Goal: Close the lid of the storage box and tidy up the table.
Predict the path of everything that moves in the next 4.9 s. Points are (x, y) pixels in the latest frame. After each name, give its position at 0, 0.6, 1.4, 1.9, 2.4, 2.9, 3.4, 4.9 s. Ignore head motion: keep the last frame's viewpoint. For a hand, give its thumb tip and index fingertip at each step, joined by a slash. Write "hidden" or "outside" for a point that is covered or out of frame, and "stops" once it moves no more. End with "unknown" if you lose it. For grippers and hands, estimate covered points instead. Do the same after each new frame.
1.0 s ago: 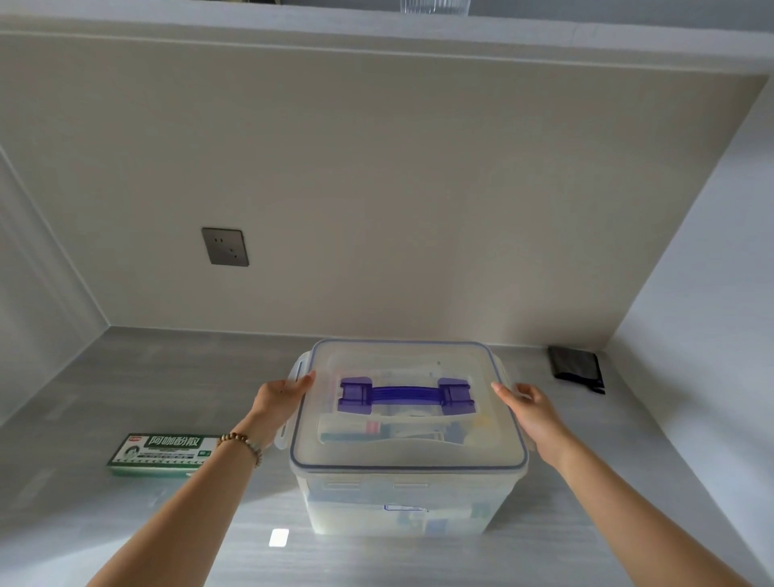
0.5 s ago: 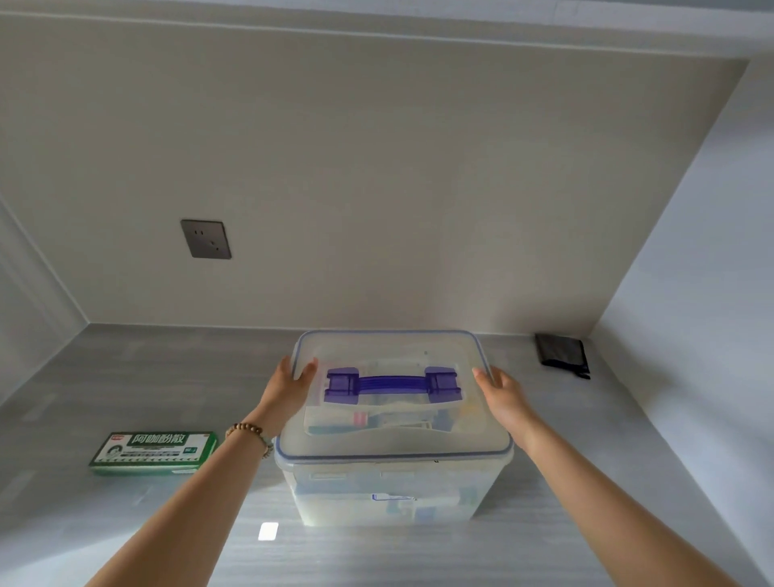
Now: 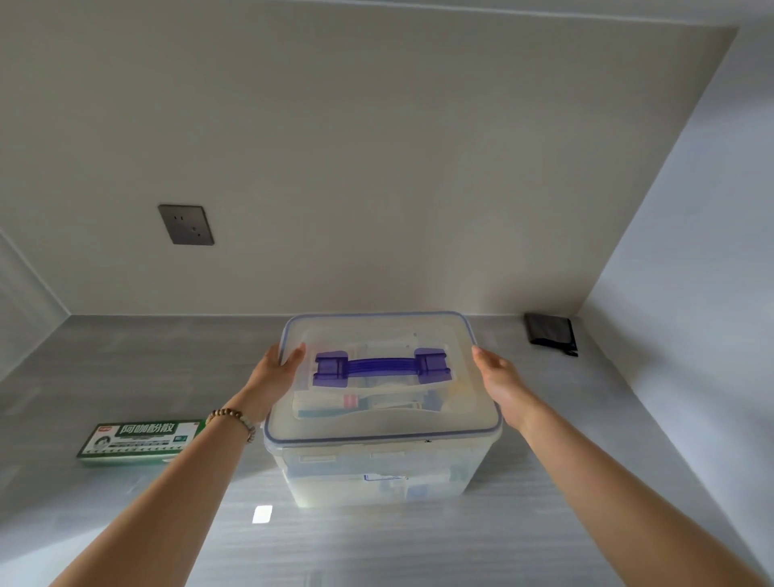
left hand: (303, 343)/(297, 350) (289, 346)/(283, 344) (316, 349)/(299, 325) (307, 350)/(283, 339) (285, 361)/(294, 370) (360, 313)/(352, 315) (363, 315)/(355, 315) (371, 375)/(362, 306)
right hand: (473, 349)/(472, 350) (469, 351)/(474, 347) (473, 353)/(470, 354) (375, 364)/(376, 329) (360, 375)/(363, 335) (377, 320)/(396, 320) (382, 320)/(392, 317) (418, 403)/(417, 330)

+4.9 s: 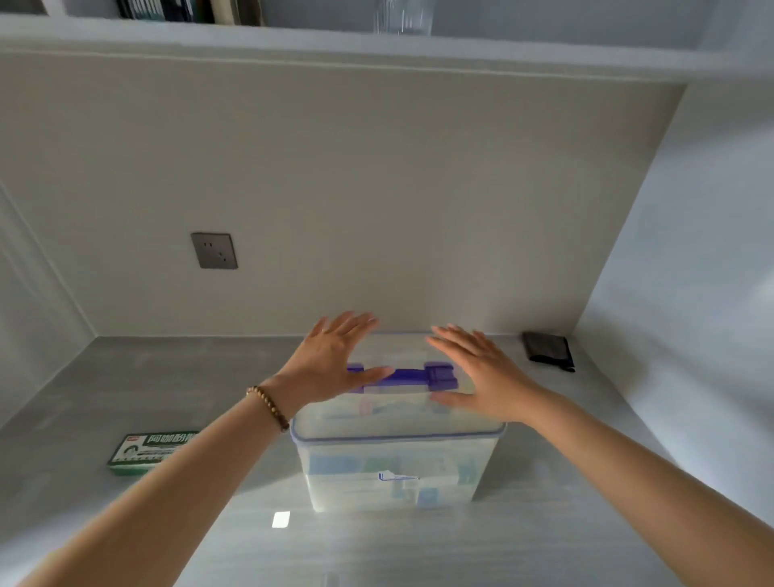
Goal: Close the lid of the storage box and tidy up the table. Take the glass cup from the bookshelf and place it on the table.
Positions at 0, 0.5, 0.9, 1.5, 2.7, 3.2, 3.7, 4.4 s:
clear ribbed glass cup: (404, 16) (404, 16) (404, 16) (401, 13) (187, 245) (239, 403) (254, 431) (257, 433)
left hand: (390, 368)/(379, 313) (417, 83)/(409, 12) outside outside (111, 221)/(120, 189) (204, 417)/(211, 376) (227, 447)/(229, 410) (231, 452)/(232, 409)
right hand: (429, 394)/(427, 332) (505, 68)/(503, 4) outside outside (121, 223)/(143, 203) (209, 416)/(232, 381) (230, 449)/(244, 413) (232, 451)/(254, 414)

